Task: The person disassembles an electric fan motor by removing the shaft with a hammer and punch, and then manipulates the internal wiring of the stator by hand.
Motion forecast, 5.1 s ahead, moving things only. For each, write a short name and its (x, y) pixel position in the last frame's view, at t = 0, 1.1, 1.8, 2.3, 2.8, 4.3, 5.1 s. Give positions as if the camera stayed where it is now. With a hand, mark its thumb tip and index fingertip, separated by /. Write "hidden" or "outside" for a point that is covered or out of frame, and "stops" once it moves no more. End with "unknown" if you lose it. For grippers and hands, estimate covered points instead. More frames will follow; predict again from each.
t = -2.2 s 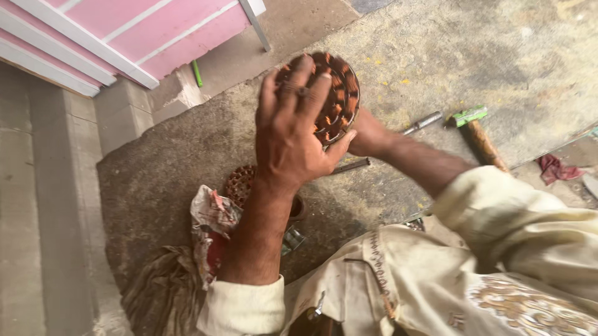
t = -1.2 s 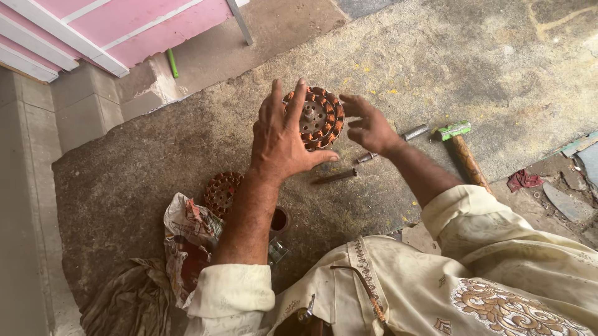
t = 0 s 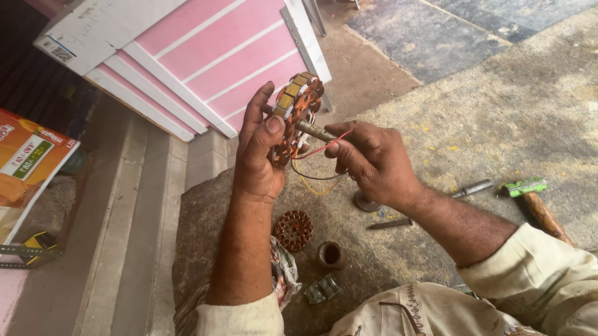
copper-wound fan stator with shaft and wires: (295, 119) (300, 153) (278, 113) (322, 146) (345, 159) (308, 152) (320, 143)
left hand: (277, 124)/(273, 84) (338, 172)/(250, 67) (275, 102)/(245, 63) (394, 160)/(263, 40) (342, 220)/(313, 65) (369, 186)/(281, 84) (365, 151)/(319, 99)
right hand: (328, 150)/(325, 134) (366, 168)/(338, 126) (326, 125)/(311, 115) (327, 146)/(329, 112) (404, 133)/(365, 112) (385, 127)/(350, 114) (358, 154)/(363, 91)

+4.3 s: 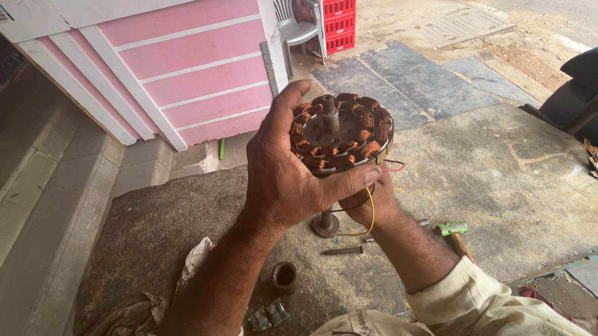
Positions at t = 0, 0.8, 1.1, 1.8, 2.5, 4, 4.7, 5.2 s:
copper-wound fan stator with shaft and wires: (340, 133) (320, 151) (317, 166) (320, 182) (322, 190) stops
green-headed hammer with wooden handle: (459, 242) (459, 242) (459, 242) (459, 242) (459, 242) (459, 246) (460, 250) (469, 265)
stepped steel rod punch: (411, 227) (411, 227) (411, 227) (411, 227) (411, 227) (393, 230) (399, 245) (316, 145)
left hand: (372, 174)/(312, 90) (343, 175)/(310, 125) (339, 190)/(311, 145) (341, 211)/(317, 167) (342, 223)/(322, 176) (379, 238)/(382, 234) (382, 261)/(383, 249) (334, 133)/(324, 138)
right hand: (368, 151)/(338, 139) (339, 174)/(347, 126) (346, 190)/(339, 148) (343, 202)/(341, 172) (344, 211)/(341, 183) (455, 275)/(451, 265) (451, 273)/(457, 259) (461, 273)/(470, 254)

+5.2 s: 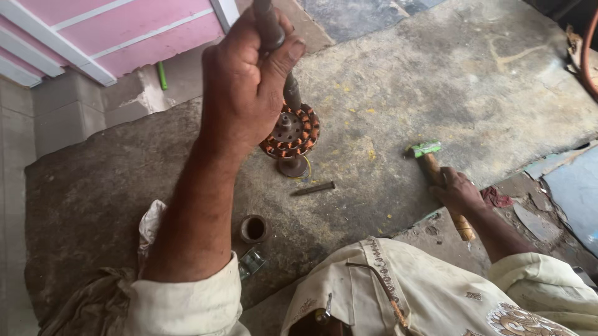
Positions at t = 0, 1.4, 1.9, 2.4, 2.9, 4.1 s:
green-headed hammer with wooden handle: (441, 182) (444, 157) (436, 170) (463, 80) (503, 62) hidden
stepped steel rod punch: (278, 51) hidden hidden (293, 53) (296, 61) (312, 74)
left hand: (304, 33)/(288, 43) (264, 62)/(258, 59) (287, 41)/(285, 53) (309, 56)/(309, 72) (312, 60)/(313, 68) (325, 73)/(313, 35)
right hand: (430, 189)/(439, 169) (440, 178)/(446, 163) (436, 181)/(442, 174) (458, 97)/(437, 88) (418, 26)/(419, 14) (428, 19)/(444, 2)

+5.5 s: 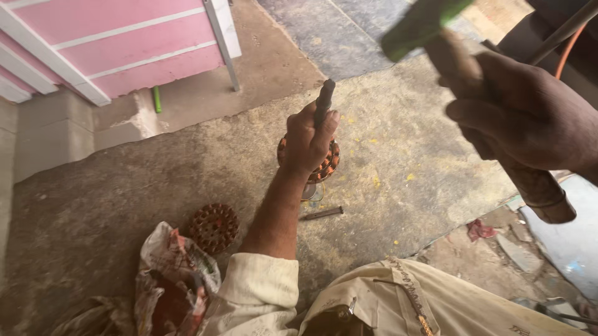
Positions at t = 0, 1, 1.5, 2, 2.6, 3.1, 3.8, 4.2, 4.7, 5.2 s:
copper-wound fan stator with shaft and wires: (309, 156) (309, 156) (309, 156) (309, 156) (309, 156) (309, 156) (309, 156) (305, 165) (314, 129) (411, 181)
green-headed hammer with wooden handle: (472, 89) (557, 96) (398, 103) (396, 101) (394, 99) (464, 85) (391, 213) (402, 215) stops
stepped steel rod punch: (320, 112) (322, 117) (331, 118) (335, 114) (323, 110) (327, 112) (356, 237) (325, 250) (319, 232) (362, 232)
left hand: (334, 113)/(335, 123) (339, 119)/(339, 129) (338, 125)/(338, 129) (334, 121)/(331, 105) (336, 120)/(339, 121) (340, 114)/(341, 121) (346, 237)/(339, 237) (333, 246)/(330, 243) (328, 242)/(329, 226) (321, 210)/(318, 203)
right hand: (452, 122)/(459, 117) (387, 126)/(397, 113) (404, 120)/(417, 112) (460, 88)/(460, 73) (410, 123)/(418, 106) (442, 127)/(447, 112) (376, 212)/(385, 180) (313, 208)/(284, 130) (334, 172)/(304, 93) (464, 179)/(375, 161)

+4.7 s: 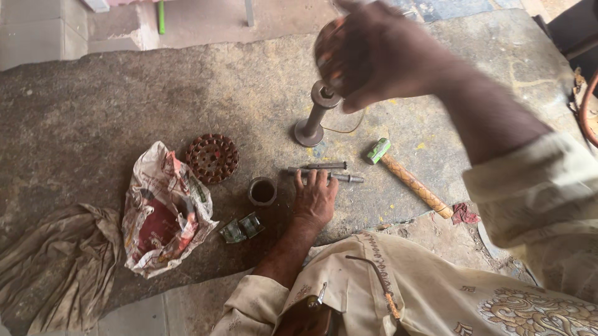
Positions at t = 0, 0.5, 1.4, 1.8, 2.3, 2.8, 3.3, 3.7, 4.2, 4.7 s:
copper-wound fan stator with shaft and wires: (350, 54) (436, 136) (375, 123) (301, 176) (281, 186) (280, 182) (282, 180) (281, 179) (285, 168) (300, 60)
flanged metal pipe stand: (317, 115) (317, 115) (317, 115) (317, 115) (317, 115) (317, 115) (317, 115) (317, 115) (317, 115) (382, 91)
stepped steel rod punch: (327, 175) (336, 167) stops
left hand: (329, 193)/(332, 178) (330, 157)/(328, 151) unknown
right hand: (355, 116)/(343, 17) (493, 145)/(400, 113) (374, 187)/(383, 97) (323, 203)/(315, 156) (298, 194)/(291, 179) (295, 188)/(291, 176) (298, 188)/(294, 175) (300, 186)/(299, 173) (322, 152)/(331, 133) (334, 118)/(346, 87)

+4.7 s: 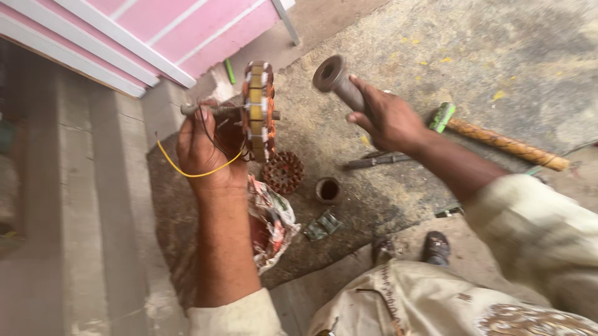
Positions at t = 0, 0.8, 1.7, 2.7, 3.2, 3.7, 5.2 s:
copper-wound fan stator with shaft and wires: (259, 112) (305, 108) (396, 172) (382, 167) (383, 167) (383, 169) (397, 155)
flanged metal pipe stand: (358, 101) (384, 125) hidden hidden hidden hidden hidden
left hand: (204, 113)/(212, 108) (236, 91)/(247, 87) (399, 164)/(394, 156) (392, 190)/(374, 153) (380, 184)/(373, 153) (360, 187)/(351, 178) (364, 204)/(365, 197)
right hand: (351, 119)/(356, 81) (371, 147)/(371, 95) (369, 192)/(369, 157) (407, 186)/(399, 176) (399, 177)/(393, 161) (386, 220)/(383, 191) (400, 199)/(400, 185)

